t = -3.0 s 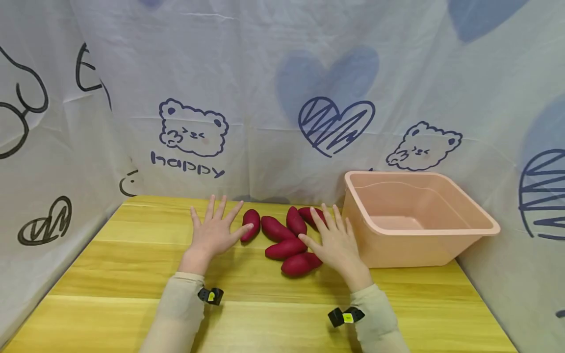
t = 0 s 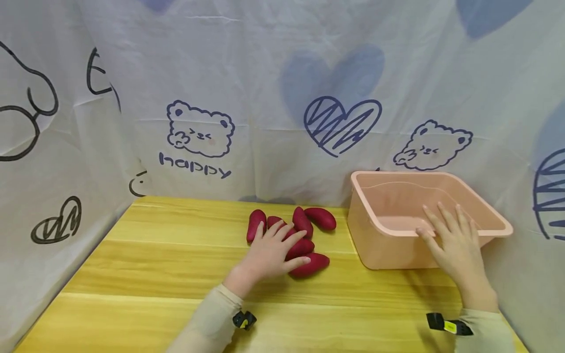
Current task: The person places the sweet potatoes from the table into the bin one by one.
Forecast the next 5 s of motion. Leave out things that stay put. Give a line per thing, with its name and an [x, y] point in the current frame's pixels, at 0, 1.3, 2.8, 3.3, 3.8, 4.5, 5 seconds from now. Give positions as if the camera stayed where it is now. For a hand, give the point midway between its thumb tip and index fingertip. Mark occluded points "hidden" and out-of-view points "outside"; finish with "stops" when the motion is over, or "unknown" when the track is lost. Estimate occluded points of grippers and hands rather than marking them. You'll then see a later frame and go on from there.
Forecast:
purple-red sweet potato: [309, 265] [309, 265] [316, 272] [313, 264] [312, 255] [320, 241] [333, 229]
left hand: [305, 242] [320, 272] [318, 277] [314, 269] [313, 259] [320, 244] [330, 233]

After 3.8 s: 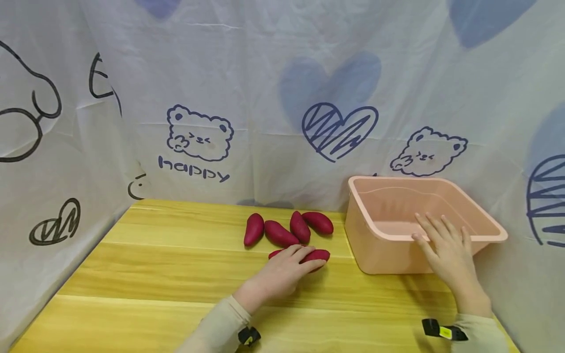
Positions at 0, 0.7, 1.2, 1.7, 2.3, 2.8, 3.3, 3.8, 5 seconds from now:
purple-red sweet potato: [309, 258] [316, 244] [329, 233] [344, 221] [354, 210] [371, 203] [381, 198] [387, 200] [392, 204]
left hand: [309, 262] [317, 248] [327, 236] [340, 226] [351, 215] [367, 206] [378, 204] [385, 204] [392, 208]

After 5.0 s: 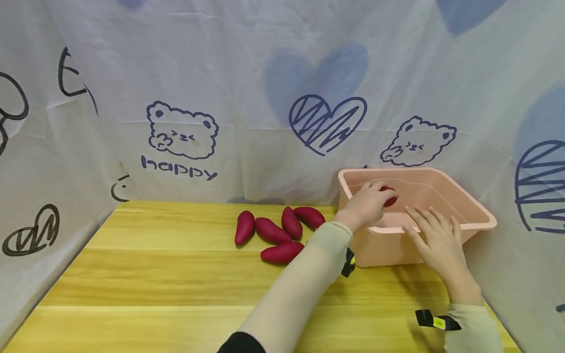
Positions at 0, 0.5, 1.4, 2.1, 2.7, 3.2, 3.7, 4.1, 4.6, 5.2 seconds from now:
left hand: [383, 200] [381, 201] [388, 201] [381, 194] [356, 205] [339, 224] [326, 239] [316, 245] [309, 248] [308, 251]

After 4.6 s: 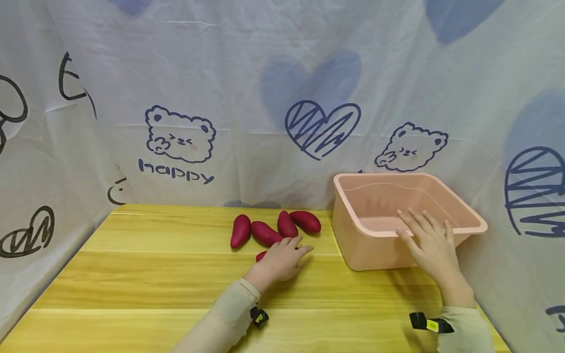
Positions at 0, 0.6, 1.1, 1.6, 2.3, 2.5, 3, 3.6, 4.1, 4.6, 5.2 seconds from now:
purple-red sweet potato: [275, 256] [278, 256] [282, 250] [287, 241] [305, 224] [310, 218] [319, 200] [338, 188] [351, 182] [365, 183] [370, 189]
left hand: [304, 251] [304, 255] [304, 250] [306, 243] [323, 225] [328, 220] [336, 204] [356, 191] [368, 186] [381, 189] [384, 194]

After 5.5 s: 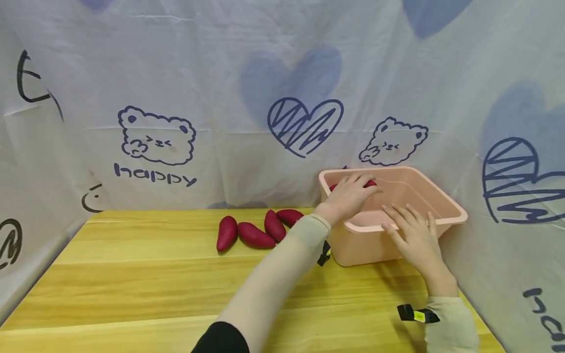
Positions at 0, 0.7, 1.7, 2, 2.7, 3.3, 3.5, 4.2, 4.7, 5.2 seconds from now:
purple-red sweet potato: [354, 186] [356, 216] stops
left hand: [367, 191] [369, 191] [366, 192] [361, 191] [354, 197] [338, 206] [332, 209] [306, 212] [284, 209] [260, 205]

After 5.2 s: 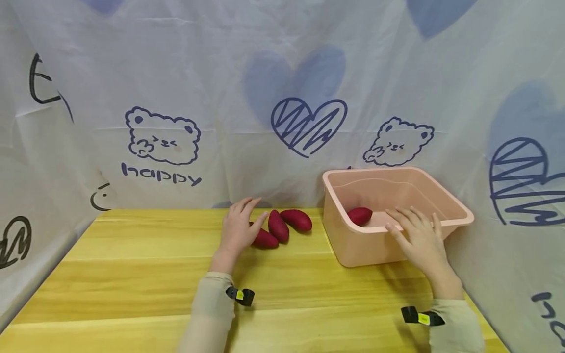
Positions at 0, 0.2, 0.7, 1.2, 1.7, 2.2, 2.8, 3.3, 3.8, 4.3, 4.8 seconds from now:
purple-red sweet potato: [231, 233] [231, 233] [231, 233] [231, 233] [230, 231] [228, 232] [227, 231] [228, 227] [231, 222] [235, 217] [242, 211]
left hand: [264, 205] [259, 205] [251, 210] [244, 214] [241, 219] [237, 222] [235, 222] [237, 218] [239, 213] [242, 209] [251, 206]

